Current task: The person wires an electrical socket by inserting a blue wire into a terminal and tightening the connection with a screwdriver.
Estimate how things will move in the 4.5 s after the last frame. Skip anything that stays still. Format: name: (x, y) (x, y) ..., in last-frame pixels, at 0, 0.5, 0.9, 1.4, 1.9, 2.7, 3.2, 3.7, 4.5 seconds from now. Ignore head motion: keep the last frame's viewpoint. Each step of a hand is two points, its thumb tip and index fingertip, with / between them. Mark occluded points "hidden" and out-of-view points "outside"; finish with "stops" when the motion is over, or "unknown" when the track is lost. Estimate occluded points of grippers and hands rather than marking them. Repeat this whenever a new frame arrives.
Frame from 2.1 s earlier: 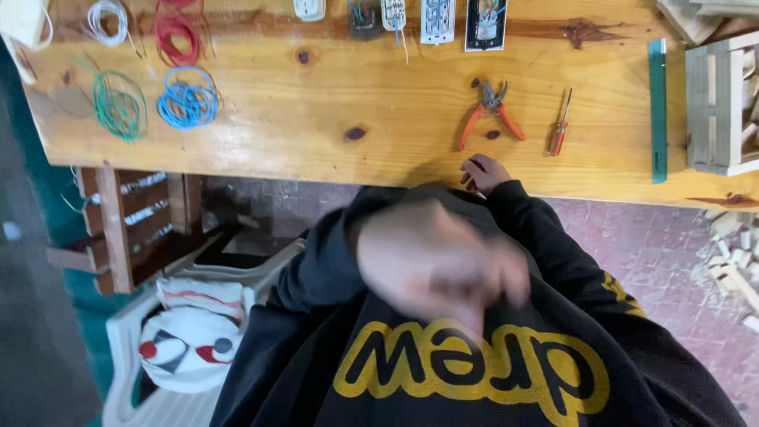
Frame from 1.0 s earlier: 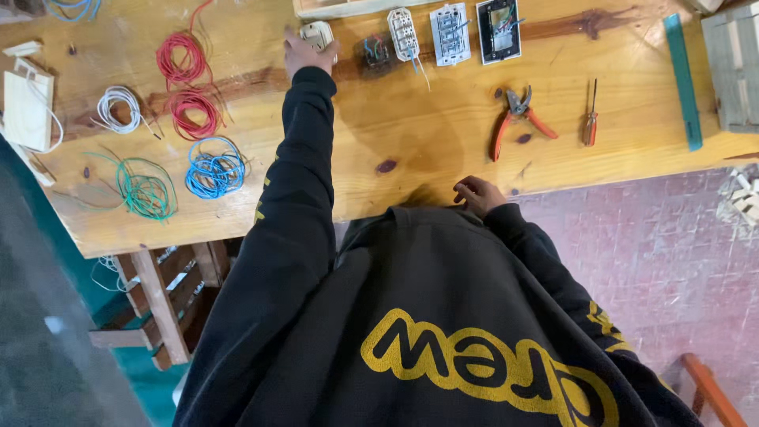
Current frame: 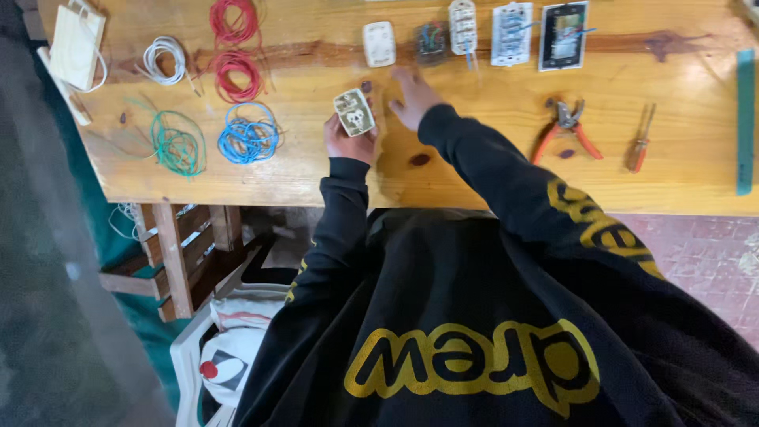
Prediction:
white socket housing: (353, 111) (353, 119) (412, 146) (444, 153) (497, 148) (495, 134) (490, 137) stops
white socket cover plate: (378, 44) (379, 57) (453, 110) (463, 116) stops
small clear plastic box of wire bits: (431, 43) (431, 43) (431, 43) (431, 43) (431, 43) (431, 43) (431, 43) (431, 43) (455, 57)
left hand: (339, 111)/(357, 98) (344, 112)/(359, 104) (415, 135)/(421, 136) (426, 124)/(437, 140) (357, 100)/(344, 101) outside unknown
right hand: (392, 101)/(393, 78) (381, 80)/(378, 47) (449, 134)/(456, 109) (442, 175)/(443, 127) (487, 169)/(504, 122) (487, 154)/(505, 112) (481, 158)/(502, 115) stops

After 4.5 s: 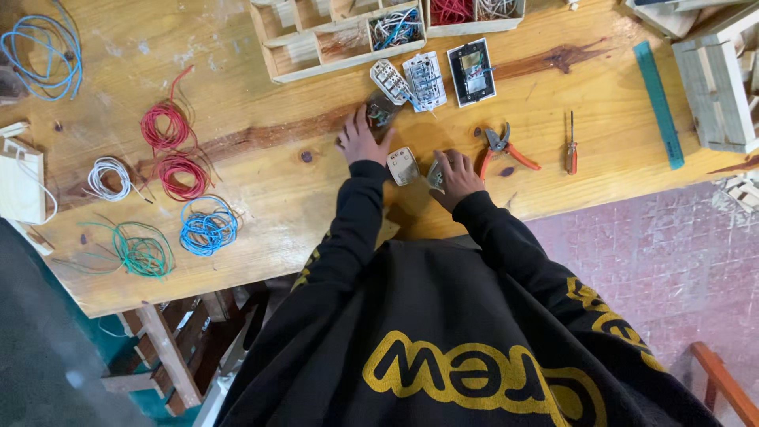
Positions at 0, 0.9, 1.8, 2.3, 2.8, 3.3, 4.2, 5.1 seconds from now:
white socket housing: (436, 176) (439, 161) (424, 156) (455, 219) (460, 228) (444, 233) (458, 237) (462, 250)
white socket cover plate: (403, 166) (402, 168) (387, 172) stops
small clear plastic box of wire bits: (379, 114) (354, 98) stops
left hand: (391, 128)/(357, 105) (403, 184)/(384, 148) (420, 161)/(409, 146) (441, 212)/(441, 202) (454, 226)/(444, 205) (453, 233)/(435, 206) (480, 246)/(455, 200) (461, 235)/(469, 237)
right hand: (431, 194)/(436, 150) (447, 183)/(446, 132) (430, 157)/(436, 135) (469, 228)/(465, 198) (473, 225)/(470, 225) (454, 222)/(456, 222) (473, 225)/(473, 227) (480, 242)/(481, 241)

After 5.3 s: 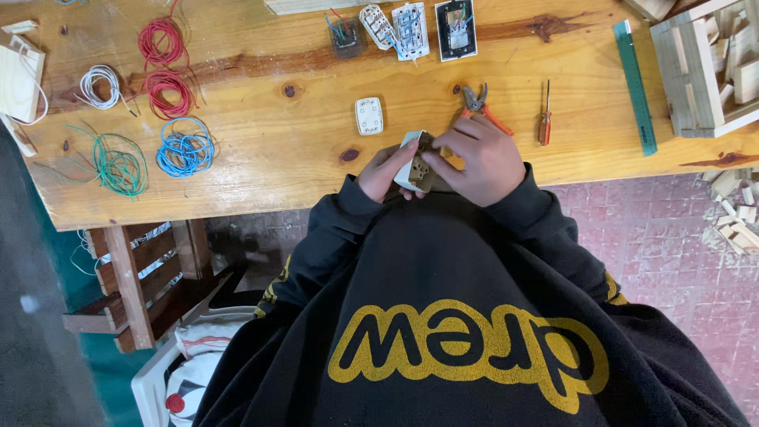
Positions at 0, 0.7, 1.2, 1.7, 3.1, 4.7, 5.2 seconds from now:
white socket housing: (415, 163) (409, 163) (363, 162) (356, 166) (481, 163) (412, 151) (413, 132)
left hand: (416, 144)/(428, 161) (407, 140)/(423, 161) (370, 135)/(393, 162) (367, 137)/(388, 168) (484, 146)/(490, 166) (421, 162)/(411, 142) (426, 135)/(412, 126)
right hand: (431, 151)/(433, 143) (422, 153)/(428, 156) (373, 140)/(389, 152) (374, 162)/(375, 161) (528, 184)/(528, 179) unknown

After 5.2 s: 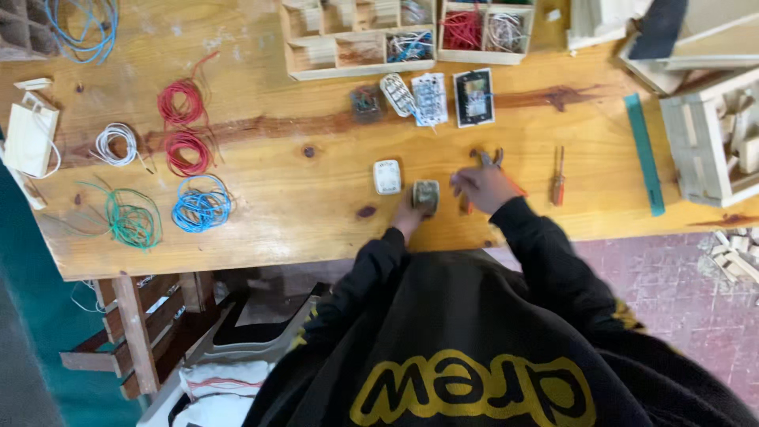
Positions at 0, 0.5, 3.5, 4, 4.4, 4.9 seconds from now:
white socket housing: (425, 197) (429, 191) (426, 180) stops
left hand: (436, 199)/(422, 185) (426, 193)/(414, 182) (437, 239)/(433, 219) (421, 232)/(415, 222) (438, 229)/(431, 219) (494, 243)/(477, 196)
right hand: (456, 174)/(455, 178) (445, 196)/(445, 187) (528, 62)/(532, 66) unknown

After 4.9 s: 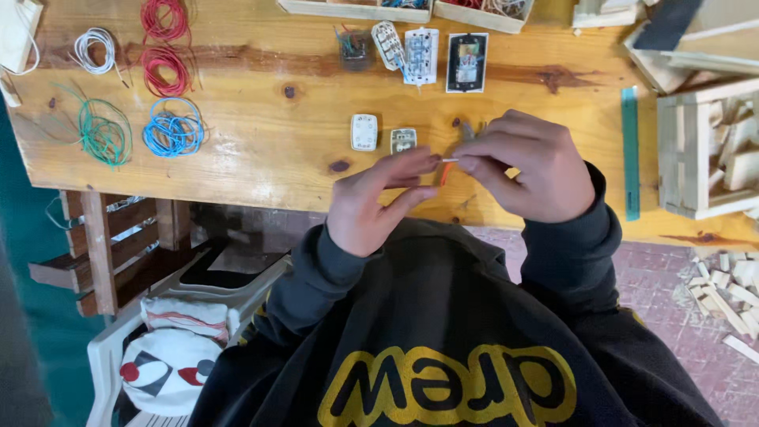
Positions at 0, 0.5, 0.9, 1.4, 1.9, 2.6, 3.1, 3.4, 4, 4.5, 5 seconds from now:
white socket housing: (403, 140) (403, 140) (403, 140) (403, 140) (403, 140) (403, 140) (403, 140) (403, 140) (403, 140) (413, 149) (406, 225)
short white wire piece: (452, 159) (423, 220) (435, 224) (409, 234) (403, 240) (405, 243) (408, 243) (410, 242) (441, 217) (448, 202) (435, 227)
left hand: (437, 192)/(423, 135) (404, 210)/(408, 211) (383, 228)/(374, 189) (396, 226)/(399, 225) (395, 235)/(396, 240) (384, 234)/(391, 242) (403, 241)/(404, 231) (396, 241)/(402, 233) (411, 186)/(397, 130) (409, 170)/(418, 130) (418, 263)/(404, 188)
right hand: (461, 152)/(458, 158) (437, 218)/(427, 219) (448, 222)/(442, 224) (423, 234)/(424, 239) (418, 242)/(410, 243) (418, 243)/(420, 246) (418, 241)/(438, 252) (424, 241)/(428, 247) (443, 222)/(443, 225) (448, 209)/(446, 205) (440, 224)/(442, 224)

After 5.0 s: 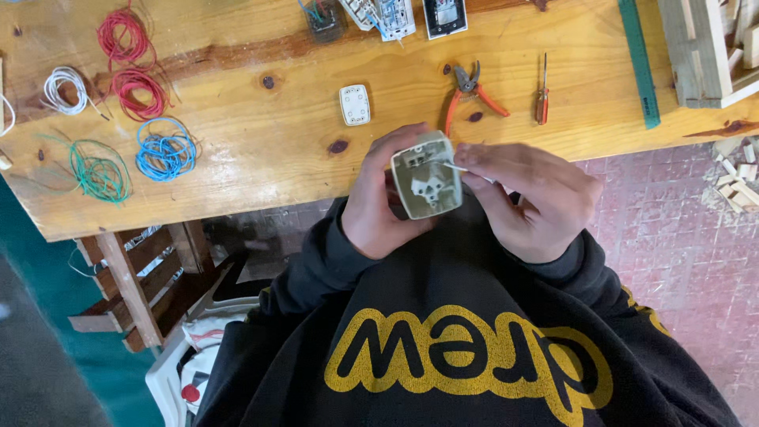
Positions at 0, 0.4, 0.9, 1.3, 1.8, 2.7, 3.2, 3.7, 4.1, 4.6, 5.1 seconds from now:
white socket housing: (427, 178) (379, 221) (387, 231) (392, 234) (391, 256) (373, 271) (357, 271) (342, 267) (355, 266) (361, 271) (363, 269)
short white wire piece: (460, 168) (450, 174) (451, 176) (451, 175) (448, 178) (465, 187) (459, 181) (448, 181) (460, 179) stops
left hand: (447, 216)/(416, 140) (458, 221)/(417, 140) (457, 219)/(417, 139) (458, 220)/(419, 138) (456, 219)/(421, 141) (455, 225)/(428, 153) (455, 226)/(429, 155) (453, 227)/(420, 154) (456, 228)/(424, 158) (460, 232)/(424, 154) (455, 227)/(423, 153)
right hand: (465, 164)/(467, 163) (451, 170)/(457, 170) (452, 172)/(456, 172) (457, 172)/(459, 172) (459, 169)/(454, 179) (444, 175)/(460, 179) (452, 164)/(446, 171) (440, 172)/(439, 168) (443, 166)/(447, 171) (442, 166)/(439, 171) (441, 160)/(439, 167)

